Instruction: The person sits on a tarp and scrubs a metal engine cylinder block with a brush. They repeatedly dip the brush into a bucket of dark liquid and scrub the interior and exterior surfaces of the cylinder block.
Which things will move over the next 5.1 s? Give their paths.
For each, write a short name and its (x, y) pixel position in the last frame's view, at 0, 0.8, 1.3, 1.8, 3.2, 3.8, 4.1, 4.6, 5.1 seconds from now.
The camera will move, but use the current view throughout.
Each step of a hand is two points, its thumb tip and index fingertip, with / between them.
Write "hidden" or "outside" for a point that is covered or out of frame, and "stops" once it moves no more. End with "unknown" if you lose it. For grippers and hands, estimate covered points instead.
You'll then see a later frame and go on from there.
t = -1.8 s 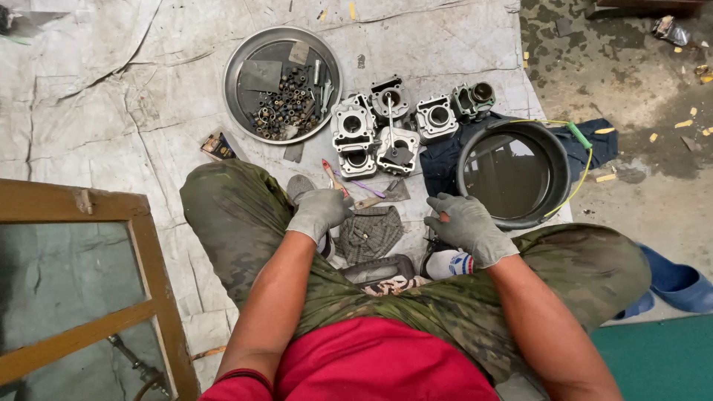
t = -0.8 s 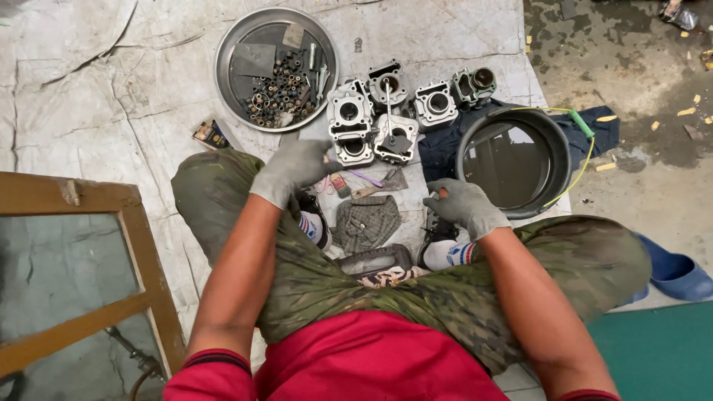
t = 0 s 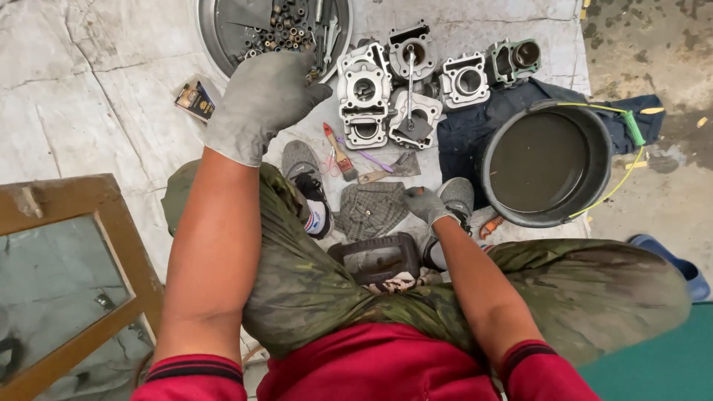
silver finned engine cylinder block: (466, 82) (466, 82) (466, 82) (466, 82) (466, 82) (466, 82) (444, 100) stops
thin metal socket wrench: (410, 87) (410, 87) (410, 87) (410, 87) (372, 190) (368, 201) stops
left hand: (324, 88)/(307, 73) (314, 108)/(299, 94) (317, 113)/(301, 101) (315, 110)/(300, 100) (321, 115)/(305, 102) (323, 114)/(307, 101) (327, 113)/(311, 102) (335, 110)/(315, 101) (335, 103)/(315, 96)
right hand: (402, 195)/(404, 193) (425, 161)/(427, 157) (424, 125)/(429, 121) (417, 131)/(419, 128) (369, 213)/(374, 214) (432, 123)/(446, 116) (426, 119)/(441, 109) (440, 107)/(443, 111) (453, 97)/(458, 100)

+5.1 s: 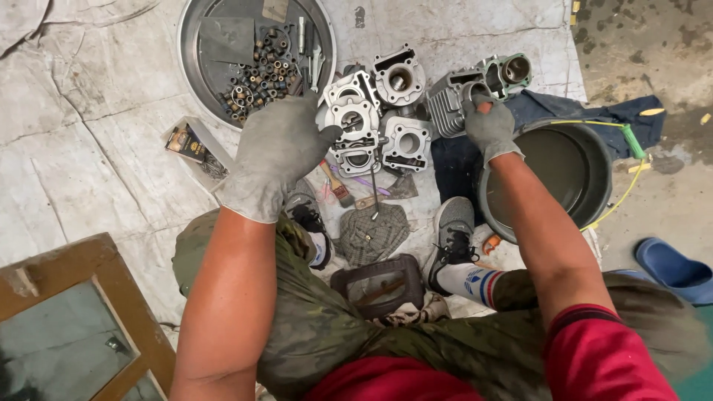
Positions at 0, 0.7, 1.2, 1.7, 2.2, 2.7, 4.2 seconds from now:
silver finned engine cylinder block: (459, 102) (448, 204) (372, 200) (330, 192) (406, 237) (516, 257) (516, 212)
long-handled scrub brush: (491, 243) (491, 243) (491, 243) (491, 243) (528, 268) (568, 295) (571, 203)
left hand: (340, 134)/(317, 123) (445, 171)/(419, 166) (356, 188)/(339, 176) (309, 191)/(300, 175) (386, 223)/(378, 228) (514, 239)/(481, 241) (509, 200)/(480, 198)
right hand: (468, 101)/(472, 102) (479, 221)/(465, 214) outside (533, 269)/(532, 268) (522, 274)/(531, 282) (555, 304)/(547, 305) (593, 240)/(571, 240)

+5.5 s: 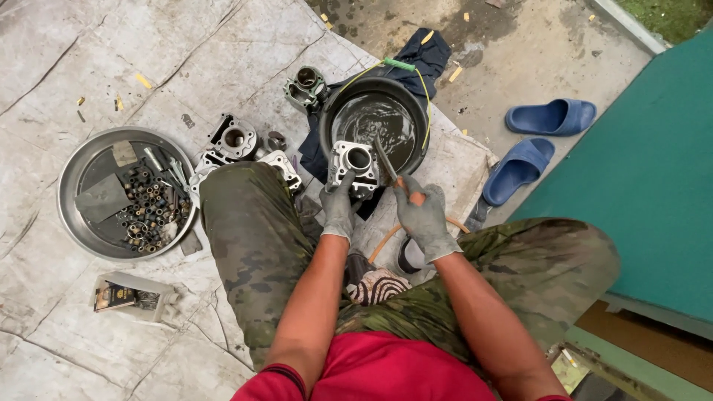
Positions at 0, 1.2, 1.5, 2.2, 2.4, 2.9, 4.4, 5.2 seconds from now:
long-handled scrub brush: (387, 163) (391, 154) (378, 158) (374, 159) (375, 146) (372, 158) (386, 154) (389, 147)
right hand: (397, 191)/(404, 179) (398, 169)/(401, 162) (385, 182)/(391, 168) (379, 188)/(386, 168) (379, 173)/(386, 157) (378, 188)/(386, 168) (390, 171)/(396, 162) (394, 175)/(402, 161)

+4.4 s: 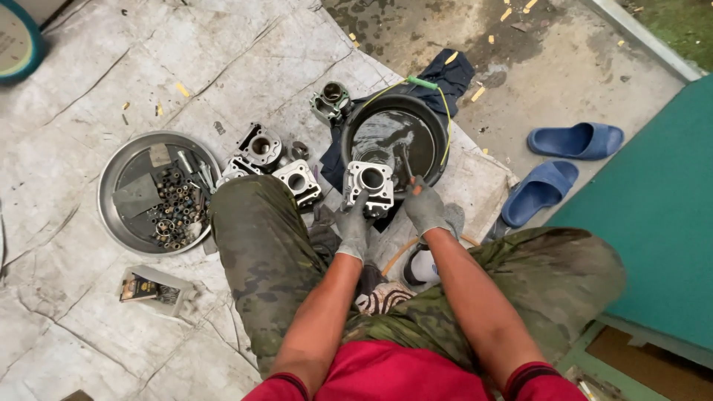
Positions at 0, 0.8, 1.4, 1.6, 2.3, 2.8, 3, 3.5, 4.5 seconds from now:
long-handled scrub brush: (408, 168) (411, 161) (395, 173) (395, 169) (397, 160) (393, 185) (409, 157) (404, 163) (393, 182)
right hand: (410, 185)/(417, 176) (415, 189)/(423, 176) (399, 206)/(409, 187) (393, 201)/(402, 183) (397, 190)/(406, 176) (394, 215)/(399, 198) (412, 181)/(418, 169) (411, 184)/(413, 179) (392, 217)/(402, 193)

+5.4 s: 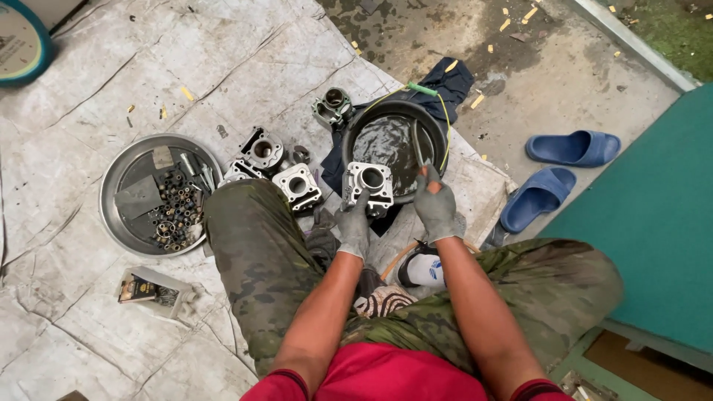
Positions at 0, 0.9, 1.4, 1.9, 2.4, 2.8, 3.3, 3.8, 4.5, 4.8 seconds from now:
long-handled scrub brush: (419, 150) (394, 169) (395, 170) (391, 187) (419, 172) (407, 163) (398, 186) (391, 169) (391, 181) (388, 181)
right hand: (420, 180)/(427, 170) (399, 197)/(406, 184) (396, 198)/(404, 186) (395, 217)/(401, 203) (420, 188)/(424, 187) (417, 188)/(419, 180) (401, 215)/(409, 199) (392, 197)/(401, 182) (395, 211)/(402, 194) (393, 209)/(401, 194)

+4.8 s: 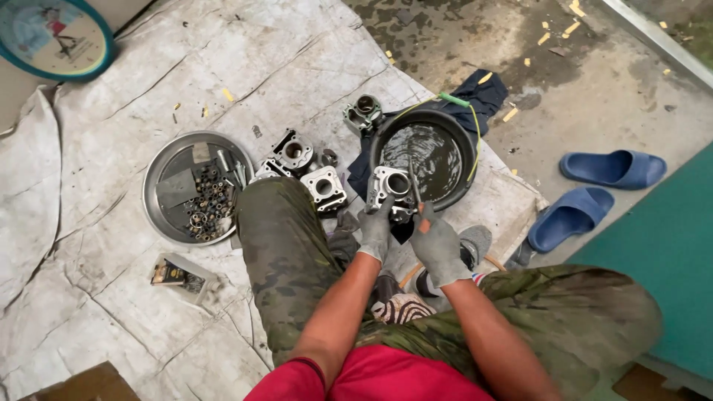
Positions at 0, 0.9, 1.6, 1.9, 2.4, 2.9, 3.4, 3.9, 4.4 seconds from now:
long-handled scrub brush: (416, 187) (422, 169) (420, 170) (419, 174) (419, 176) (418, 180) (418, 172) (413, 185) (440, 184)
right hand: (418, 215)/(427, 201) (422, 197)/(432, 186) (423, 201)/(433, 190) (421, 202)/(433, 190) (423, 202)/(431, 193) (423, 206)/(434, 195) (421, 203)/(432, 192) (416, 216)/(425, 203) (442, 198)/(448, 198)

